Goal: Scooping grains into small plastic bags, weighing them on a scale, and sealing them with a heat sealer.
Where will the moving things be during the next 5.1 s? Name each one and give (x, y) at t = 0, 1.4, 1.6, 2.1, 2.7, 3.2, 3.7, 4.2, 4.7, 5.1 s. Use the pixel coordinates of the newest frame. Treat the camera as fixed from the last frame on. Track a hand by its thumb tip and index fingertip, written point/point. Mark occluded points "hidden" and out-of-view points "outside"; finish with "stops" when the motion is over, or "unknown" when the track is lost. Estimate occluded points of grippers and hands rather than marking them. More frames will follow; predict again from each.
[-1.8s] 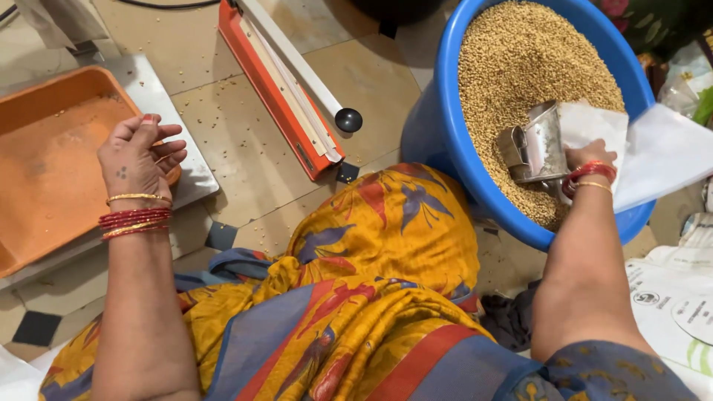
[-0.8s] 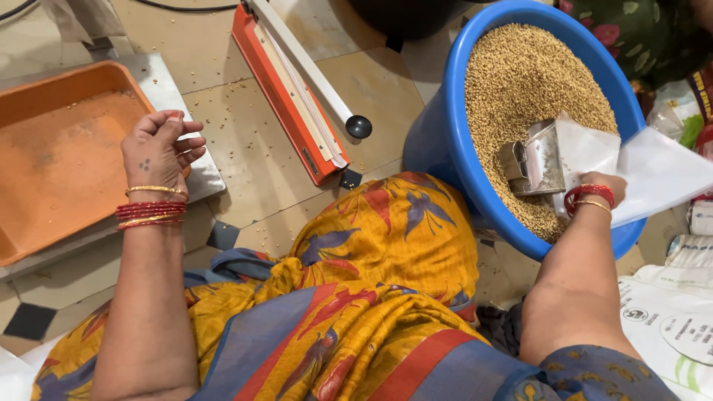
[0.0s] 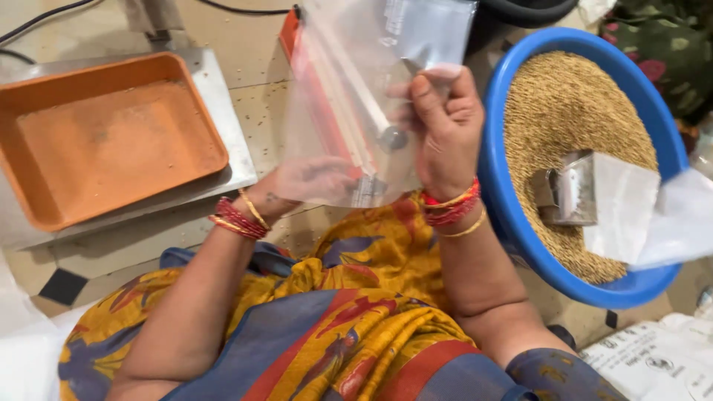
small clear plastic bag: (354, 106) (270, 213) (267, 181) (276, 136) (301, 122) (291, 119) (300, 117) (294, 114) (301, 119) (301, 120)
steel mug with handle: (570, 189) (570, 189) (570, 189) (570, 189) (578, 160) (557, 166) (547, 189) (550, 157) (569, 142) (584, 126)
left hand: (336, 188)/(354, 170) (299, 177)/(284, 174) (279, 153)/(253, 180) (279, 166)/(291, 151) (283, 161)/(298, 143) (277, 167)/(292, 146) (282, 165)/(294, 139) stops
right hand: (421, 80)/(425, 75) (286, 169)/(289, 170) (300, 153)/(304, 165) (457, 86)/(460, 88) (538, 158)/(560, 170) (562, 153)/(582, 152) (550, 156)/(544, 154) (610, 140)/(615, 153) (639, 146)/(636, 164) (665, 144)/(652, 162)

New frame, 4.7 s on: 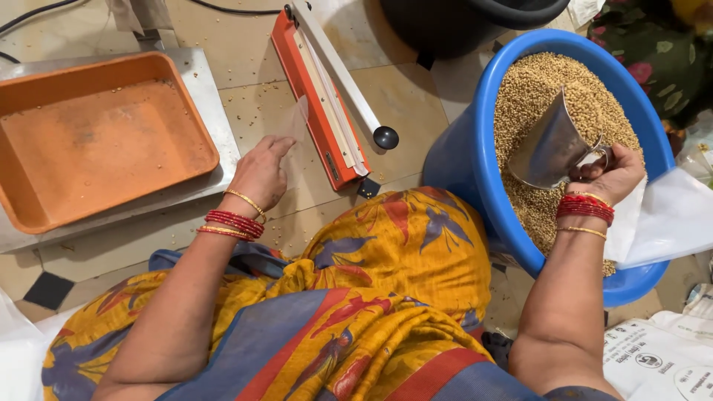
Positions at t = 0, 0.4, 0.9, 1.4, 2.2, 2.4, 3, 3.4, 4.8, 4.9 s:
small clear plastic bag: (293, 125) (294, 126) (293, 131) (296, 142) (329, 162) (329, 153) (247, 113) (167, 81) (171, 86) (170, 87)
steel mug with handle: (557, 141) (570, 126) (460, 149) (350, 184) (331, 178) (352, 164) (511, 109) (550, 179) stops
left hand: (273, 169)/(293, 142) (276, 168)/(290, 142) (279, 165)/(299, 146) (304, 181)/(312, 149) (326, 182)/(309, 125) (307, 166)/(300, 118) (233, 139)/(214, 66) (162, 105)/(120, 27) (246, 119)/(212, 84) (252, 125)/(223, 86)
right hand: (624, 144)/(622, 161) (648, 141)/(636, 159) (549, 148)/(551, 166) (368, 182)/(376, 177) (312, 166)/(331, 139) (351, 142)/(365, 123) (589, 104)/(596, 121) (550, 167)/(571, 162) (584, 161)/(589, 161) (587, 156)/(589, 161)

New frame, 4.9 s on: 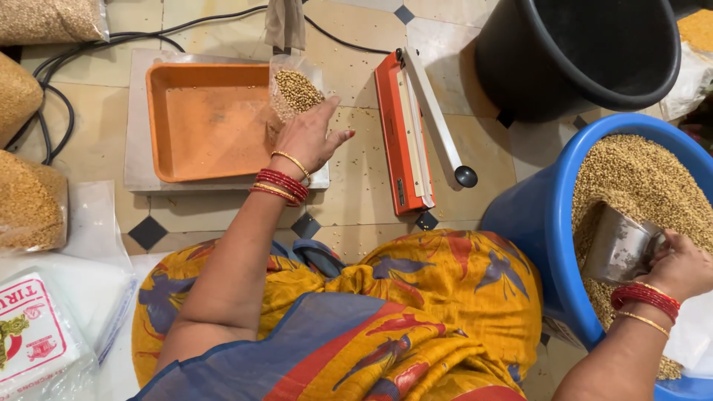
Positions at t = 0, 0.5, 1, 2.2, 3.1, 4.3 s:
small clear plastic bag: (296, 90) (297, 99) (284, 82) (275, 89) (272, 60) (380, 178)
steel mug with handle: (619, 245) (643, 192) (351, 71) (640, 186) (603, 227) (603, 227)
left hand: (351, 133)/(335, 97) (296, 73)/(289, 54) (260, 44)/(259, 28) (252, 47)/(253, 36) (277, 87)/(274, 89) (341, 183)/(345, 174)
right hand: (669, 234)/(672, 239) (707, 215)/(700, 236) (375, 86)/(386, 87) (678, 176)/(675, 182) (366, 188)/(366, 182) (420, 192)/(417, 190)

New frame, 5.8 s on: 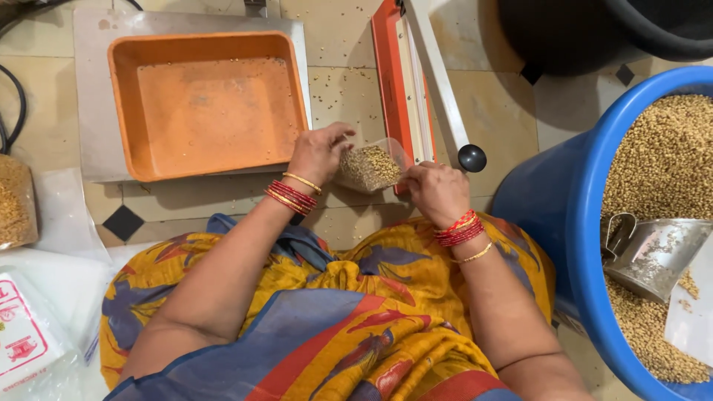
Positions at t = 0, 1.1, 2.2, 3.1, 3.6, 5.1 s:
small clear plastic bag: (370, 167) (361, 170) (360, 183) (356, 181) (347, 176) (386, 144)
left hand: (349, 144)/(355, 130) (341, 125)/(339, 139) (345, 136)/(343, 146) (344, 129)/(341, 144) (342, 128)/(337, 141) (365, 155)/(357, 154)
right hand: (407, 179)/(405, 179) (391, 190)/(402, 186) (388, 206)/(399, 184) (366, 178)/(379, 179) (353, 168)/(366, 164) (426, 126)/(432, 132)

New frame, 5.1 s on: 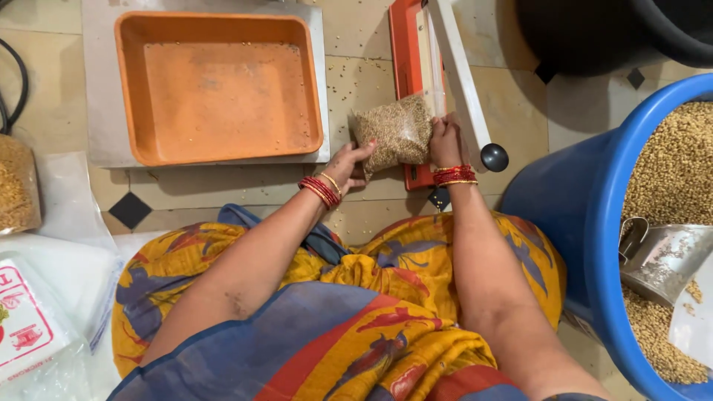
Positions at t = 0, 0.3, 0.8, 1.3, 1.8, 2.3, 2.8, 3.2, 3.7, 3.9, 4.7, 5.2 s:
small clear plastic bag: (393, 134) (396, 127) (400, 119) (401, 118) (399, 118) (398, 118) (403, 116) (399, 119) (396, 117) (398, 116) (405, 109) (402, 109)
left hand: (373, 144)/(362, 141) (372, 139)/(373, 141) (378, 133)/(370, 122) (380, 132)/(362, 120) (380, 133)/(366, 117) (380, 132)/(373, 118) (381, 132)/(370, 118) (383, 133)/(375, 123) (384, 133)/(374, 123) (384, 132)/(372, 120) (387, 123)/(383, 116) (386, 122)/(379, 120)
right hand: (436, 117)/(441, 124) (437, 113)/(442, 118) (441, 113)/(462, 112) (442, 116)/(437, 97) (439, 118)/(434, 99) (434, 119)/(432, 107) (466, 120)/(463, 112) (515, 102)/(482, 100) (452, 122)/(455, 129) (452, 119)/(453, 130) (449, 117)/(449, 135) (447, 118)/(446, 137)

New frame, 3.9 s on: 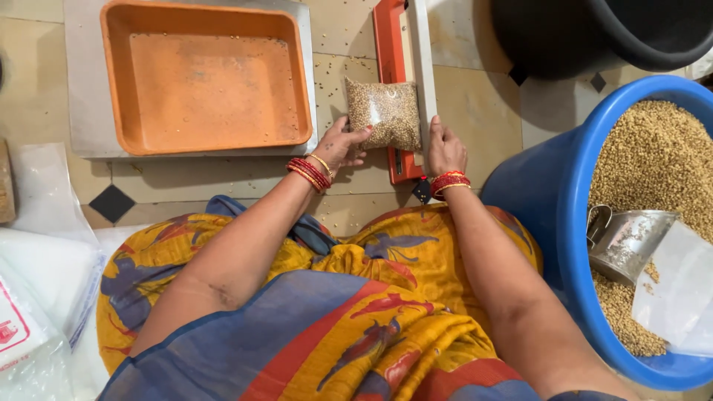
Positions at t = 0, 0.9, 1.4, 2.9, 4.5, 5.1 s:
small clear plastic bag: (383, 115) (390, 107) (388, 107) (387, 81) (377, 99) (675, 56)
orange heat sealer with white lever: (407, 76) (409, 74) (408, 72) (428, 59) stops
left hand: (370, 130)/(358, 119) (374, 120)/(368, 114) (372, 119)/(365, 118) (354, 122)/(333, 84) (375, 82)/(366, 67) (352, 58)/(353, 51)
right hand: (436, 117)/(436, 128) (432, 115)/(432, 133) (431, 116)/(430, 135) (391, 107)/(389, 105) (395, 108)/(377, 89) outside/(697, 24)

